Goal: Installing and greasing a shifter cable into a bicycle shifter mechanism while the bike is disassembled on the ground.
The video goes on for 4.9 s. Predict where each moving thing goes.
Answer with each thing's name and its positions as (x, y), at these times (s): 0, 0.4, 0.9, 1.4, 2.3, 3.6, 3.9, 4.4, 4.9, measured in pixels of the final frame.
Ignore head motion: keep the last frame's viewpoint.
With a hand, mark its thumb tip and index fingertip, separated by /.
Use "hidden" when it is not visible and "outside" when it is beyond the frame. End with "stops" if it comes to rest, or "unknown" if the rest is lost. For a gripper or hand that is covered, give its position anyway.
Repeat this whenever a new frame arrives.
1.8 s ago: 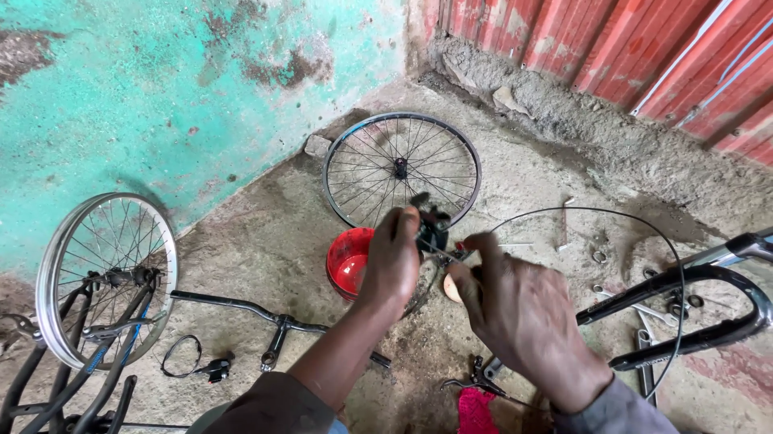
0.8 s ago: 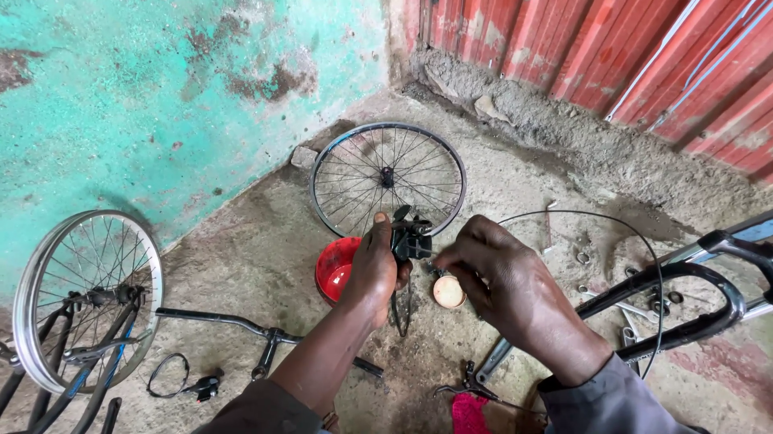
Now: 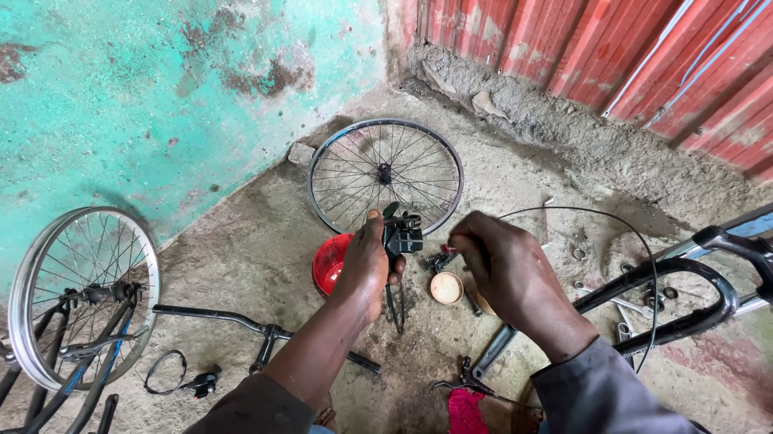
black bicycle shifter with cable: (402, 234) (404, 231) (409, 231) (412, 231) (415, 234) (405, 221) (405, 221) (404, 215) (403, 207)
left hand: (370, 212)/(395, 228) (379, 210)/(399, 226) (397, 233)/(405, 232) (400, 233)/(409, 234) (400, 224)/(413, 233) (397, 219)/(406, 219) (400, 219)/(408, 218) (403, 220)/(408, 215) (400, 216)/(404, 206)
right hand: (455, 245)/(458, 244) (455, 236)/(465, 247) (451, 243)/(448, 240) (458, 244)/(451, 234) (455, 241)/(458, 234) (459, 247)/(459, 241) (458, 246)/(458, 241) (455, 247)/(454, 252) (455, 235)/(441, 276)

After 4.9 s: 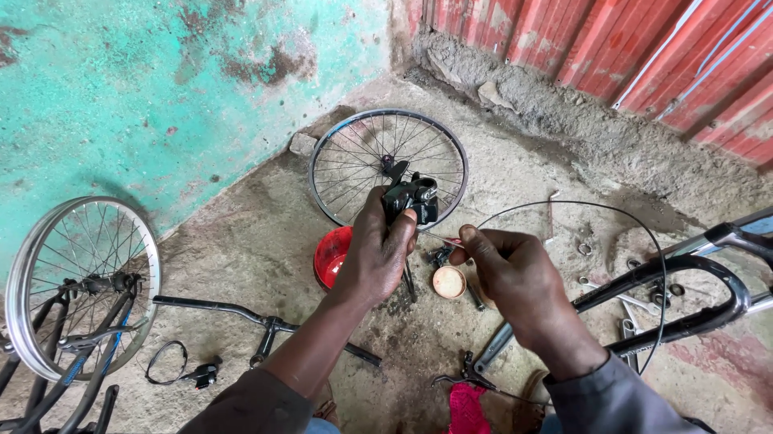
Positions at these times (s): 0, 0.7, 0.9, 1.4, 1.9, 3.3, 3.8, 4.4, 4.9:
black bicycle shifter with cable: (412, 200) (417, 224) (414, 222) (413, 221) (412, 221) (410, 222) (409, 223) (402, 224) (423, 236)
left hand: (409, 210)/(413, 199) (411, 229)/(415, 228) (409, 226)/(413, 226) (410, 227)/(413, 223) (405, 222)/(412, 220) (405, 221)/(408, 222) (403, 223)/(406, 226) (394, 215)/(401, 222) (421, 222)/(435, 229)
right hand: (465, 229)/(451, 271) (450, 252)/(455, 260) (479, 242)/(476, 239) (471, 238)/(476, 265) (462, 255)/(468, 253) (458, 246)/(459, 231) (455, 224)/(465, 217) (471, 243)/(468, 241) (430, 251)/(432, 238)

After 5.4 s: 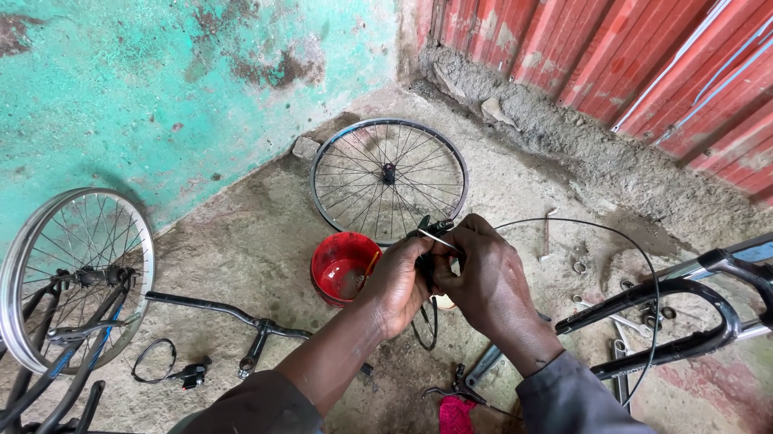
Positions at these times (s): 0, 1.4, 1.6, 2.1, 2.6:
black-handled screwdriver: (452, 246) (459, 238) (448, 248) (472, 235) (476, 237)
right hand: (443, 265)/(440, 261) (451, 250)/(441, 244) (443, 259)/(435, 250) (446, 248)/(456, 254) (453, 246)/(454, 261)

